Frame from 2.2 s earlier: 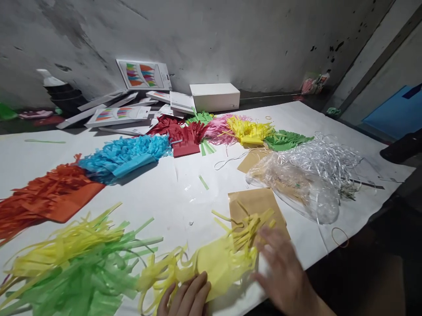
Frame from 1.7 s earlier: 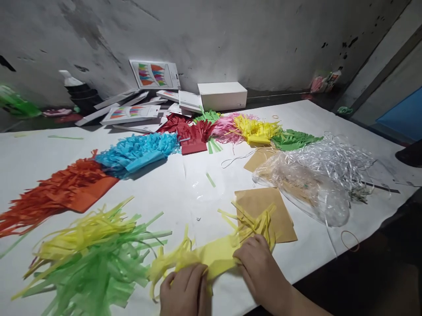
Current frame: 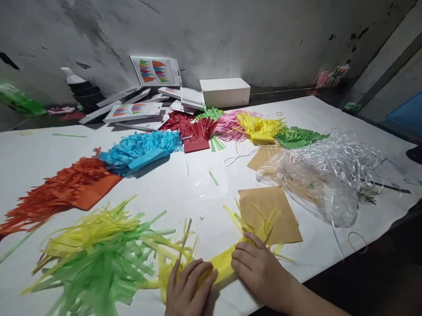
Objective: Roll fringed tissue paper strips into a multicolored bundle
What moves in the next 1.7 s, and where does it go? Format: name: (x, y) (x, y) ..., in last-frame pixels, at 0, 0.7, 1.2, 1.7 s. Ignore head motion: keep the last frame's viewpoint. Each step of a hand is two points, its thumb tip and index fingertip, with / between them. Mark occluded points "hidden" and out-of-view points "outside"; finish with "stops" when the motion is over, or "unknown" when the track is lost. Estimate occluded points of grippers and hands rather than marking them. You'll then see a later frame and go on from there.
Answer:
yellow fringed tissue sheet: (221, 264) (216, 263) (218, 275) (224, 268)
left hand: (201, 284)/(215, 273) (203, 265)/(203, 267) (204, 281)/(213, 282) unknown
right hand: (237, 263)/(233, 271) (228, 262)/(227, 268) (230, 267)/(232, 278) (243, 251)/(239, 261)

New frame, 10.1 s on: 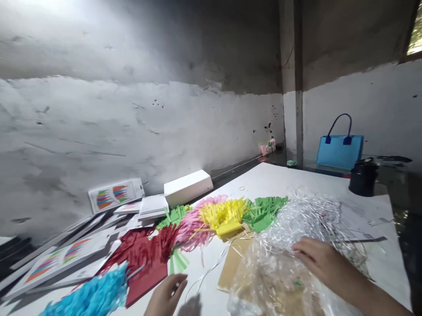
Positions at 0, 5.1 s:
stack of pink fringed tissue: (196, 224) outside
right hand: (297, 251)/(292, 256) outside

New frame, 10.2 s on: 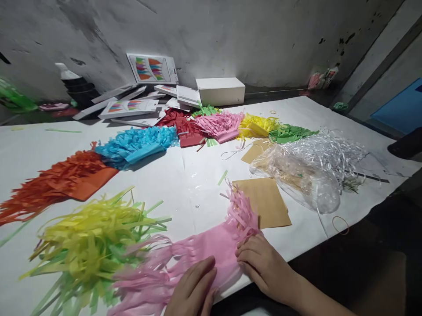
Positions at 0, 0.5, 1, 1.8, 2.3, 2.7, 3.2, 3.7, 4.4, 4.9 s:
pink fringed tissue sheet: (214, 255) (214, 251) (211, 245) (214, 248) (215, 245) (215, 247) (215, 253) (210, 253) (215, 253) (213, 251)
left hand: (214, 291)/(219, 270) (200, 254)/(203, 262) (199, 237)/(198, 250) (201, 267)/(208, 262) (200, 239)/(199, 251) (203, 255)/(211, 246) (196, 266)/(204, 262) (200, 258)/(206, 256) (199, 258)/(204, 261) (204, 260)/(212, 267)
right hand: (242, 261)/(236, 266) (231, 239)/(230, 246) (224, 247)/(220, 248) (227, 247)/(227, 255) (229, 231)/(225, 236) (219, 247)/(222, 254) (231, 240)/(232, 246) (218, 248)/(221, 259) (227, 239)/(228, 245) (219, 251)/(221, 257)

